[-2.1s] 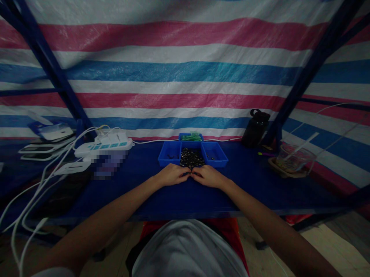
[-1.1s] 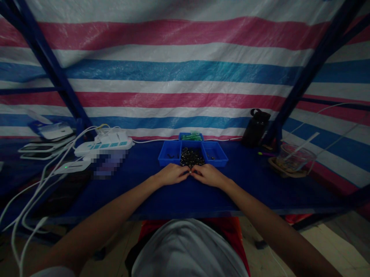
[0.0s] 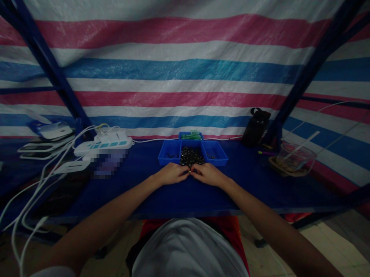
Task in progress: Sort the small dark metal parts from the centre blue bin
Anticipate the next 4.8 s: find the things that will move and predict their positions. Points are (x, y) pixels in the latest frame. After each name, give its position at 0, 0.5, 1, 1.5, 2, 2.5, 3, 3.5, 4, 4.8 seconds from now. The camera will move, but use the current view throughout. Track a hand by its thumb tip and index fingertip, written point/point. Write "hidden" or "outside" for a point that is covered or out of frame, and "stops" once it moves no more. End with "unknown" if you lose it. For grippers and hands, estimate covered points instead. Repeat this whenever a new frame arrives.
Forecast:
small dark metal part: (190, 171) (189, 171) (190, 170) (191, 172) (191, 173) (191, 172) (189, 172) (194, 168) (211, 154) hidden
right hand: (192, 174)/(192, 173) (191, 175)/(192, 174) (192, 173)/(191, 171) (192, 177)/(193, 175) (191, 177)/(192, 175) (191, 175)/(194, 173) (191, 174)/(191, 173) (195, 169)/(193, 165) (212, 153)/(212, 152) (195, 172)/(192, 167)

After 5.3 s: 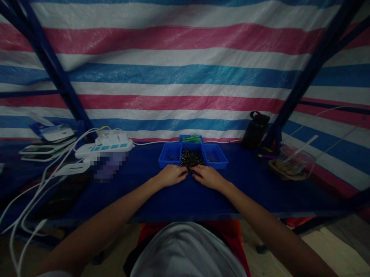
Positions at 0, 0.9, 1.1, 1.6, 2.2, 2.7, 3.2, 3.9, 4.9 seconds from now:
right hand: (194, 176)/(190, 170) (195, 178)/(193, 178) (195, 178)/(193, 178) (195, 179)/(191, 177) (194, 179)/(191, 176) (193, 178)/(192, 179) stops

